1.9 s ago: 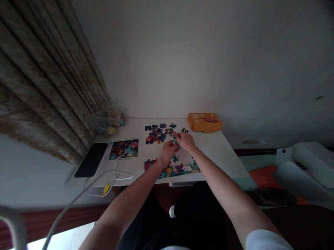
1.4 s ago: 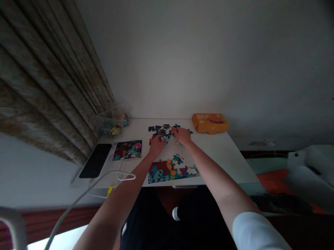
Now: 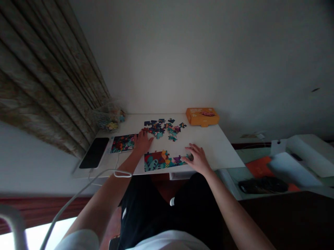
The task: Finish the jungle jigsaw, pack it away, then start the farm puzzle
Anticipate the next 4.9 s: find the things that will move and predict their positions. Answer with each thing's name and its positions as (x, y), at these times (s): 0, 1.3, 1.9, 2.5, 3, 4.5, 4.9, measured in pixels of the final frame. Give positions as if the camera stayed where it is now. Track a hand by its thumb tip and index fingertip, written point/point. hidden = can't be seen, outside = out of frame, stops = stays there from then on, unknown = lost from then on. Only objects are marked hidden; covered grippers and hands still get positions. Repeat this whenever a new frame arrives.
left hand: (151, 137)/(147, 131) (159, 143)/(155, 145) (157, 129)/(155, 129) (165, 155)/(166, 147) (164, 155)/(164, 147) (152, 155)/(152, 150) (148, 162)/(146, 155)
right hand: (183, 157)/(184, 149) (180, 149)/(185, 152) (187, 142)/(188, 146) (178, 141)/(179, 137) (174, 149)/(177, 143) (182, 151)/(183, 149) (195, 161)/(189, 153)

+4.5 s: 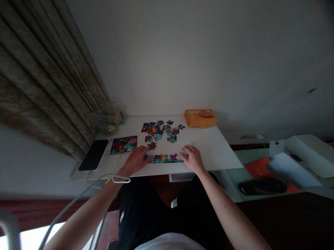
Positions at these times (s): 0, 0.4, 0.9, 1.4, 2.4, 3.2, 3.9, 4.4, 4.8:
assembled jungle jigsaw section: (167, 158) (169, 158) (169, 158) (170, 158) (170, 158) (169, 155) (172, 156) (171, 154) (167, 150)
green jigsaw corner piece: hidden (193, 158) (193, 155) (197, 147) hidden hidden hidden hidden hidden
left hand: (151, 157)/(150, 152) (146, 163)/(144, 157) (146, 158)/(148, 153) (148, 146)/(150, 142) (153, 160)/(157, 151) (161, 159)/(163, 153) (167, 159)/(169, 152) (168, 158)/(168, 151) (162, 153)/(161, 145)
right hand: (181, 152)/(181, 150) (193, 162)/(187, 154) (192, 161)/(188, 156) (192, 150)/(193, 147) (183, 166)/(181, 155) (177, 158)/(177, 151) (176, 161)/(177, 154) (177, 157)/(180, 155) (170, 149)/(171, 145)

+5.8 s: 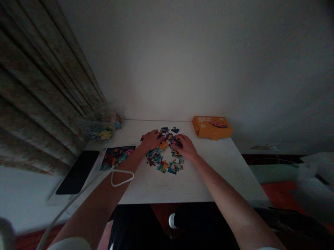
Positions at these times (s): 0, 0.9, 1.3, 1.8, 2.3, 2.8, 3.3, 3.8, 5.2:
orange puzzle box: (212, 127) (212, 127) (212, 127) (212, 127) (212, 127) (212, 127) (212, 126) (224, 145) (218, 147)
pile of loose jigsaw pieces: (165, 149) (167, 158) (166, 157) (165, 159) (167, 160) stops
left hand: (163, 137)/(162, 133) (166, 153)/(169, 144) (173, 159)/(175, 160) (156, 154)/(154, 147) (164, 163)/(163, 153) (169, 169)/(169, 157) (168, 168)/(170, 158) (169, 168)/(170, 158) (167, 132)/(167, 126)
right hand: (172, 145)/(174, 136) (175, 146)/(174, 141) (183, 154)/(182, 150) (169, 173)/(169, 162) (174, 163)/(174, 154) (204, 141)/(217, 138) (210, 135)/(218, 135) (234, 147)/(244, 148) (176, 162)/(176, 154)

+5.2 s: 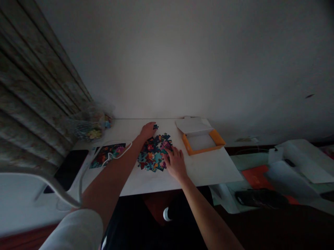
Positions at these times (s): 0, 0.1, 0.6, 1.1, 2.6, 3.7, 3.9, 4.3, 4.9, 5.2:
pile of loose jigsaw pieces: (155, 153) (155, 153) (155, 153) (156, 152) (155, 154) (155, 159) stops
navy jigsaw edge piece: (156, 127) (155, 127) (154, 129) (144, 137) stops
handful of jigsaw pieces: hidden hidden hidden hidden (156, 145) (158, 145) (158, 145) (162, 145) (163, 144) (166, 142)
left hand: (156, 129)/(157, 123) (156, 129)/(156, 124) (154, 128)/(153, 122) (150, 154)/(150, 147) (154, 153)/(150, 142) (159, 150)/(157, 142) (159, 150)/(158, 141) (158, 148)/(156, 137) (154, 145)/(154, 137) (151, 151)/(151, 145)
right hand: (164, 156)/(165, 149) (165, 155)/(165, 150) (165, 155)/(165, 149) (164, 155)/(168, 147) (158, 156)/(163, 146) (158, 154)/(159, 145) (158, 153)/(161, 144) (159, 151)/(164, 142) (160, 150)/(165, 141) (163, 146)/(169, 138)

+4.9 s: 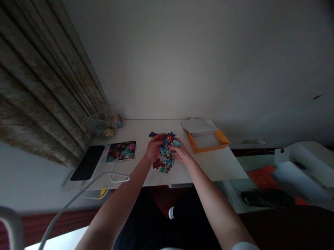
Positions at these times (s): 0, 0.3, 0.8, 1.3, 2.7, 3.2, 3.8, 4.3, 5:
pile of loose jigsaw pieces: (165, 158) (165, 158) (165, 158) (165, 158) (163, 149) (165, 150) (165, 151) (164, 154) (165, 156)
handful of jigsaw pieces: (171, 142) (173, 140) (198, 127) (201, 139) (201, 142) stops
left hand: (162, 142)/(162, 135) (159, 148)/(159, 143) (169, 169)/(172, 160) (169, 168)/(172, 159) (157, 137)/(152, 131) (165, 137)/(159, 132) (163, 143)/(162, 137) (158, 140)/(157, 135) (166, 166)/(162, 152)
right hand: (168, 147)/(172, 139) (171, 143)/(176, 136) (196, 131)/(198, 122) (202, 142)/(198, 138) (163, 149)/(166, 143) (166, 141)/(172, 136) (169, 136)/(171, 134) (164, 136)/(169, 135) (155, 139)/(164, 136)

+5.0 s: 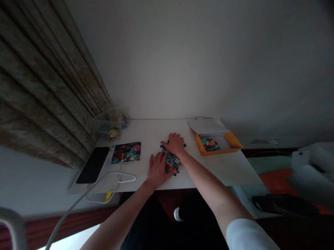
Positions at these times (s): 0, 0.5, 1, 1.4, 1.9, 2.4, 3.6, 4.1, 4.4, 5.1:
left hand: (173, 169)/(168, 154) (172, 168)/(170, 156) (164, 160)/(166, 152) (163, 157)/(163, 151) (163, 158)/(164, 148) (161, 153)/(164, 145) (162, 166)/(166, 153) (171, 143)/(167, 139) (170, 141)/(166, 141) (168, 135)/(166, 140)
right hand: (161, 140)/(169, 136) (166, 135)/(173, 140) (173, 143)/(176, 150) (168, 152)/(171, 150) (165, 153)/(173, 149) (166, 148)/(173, 150) (207, 137)/(208, 137) (164, 160)/(173, 148) (167, 154)/(174, 148) (170, 152)/(177, 150)

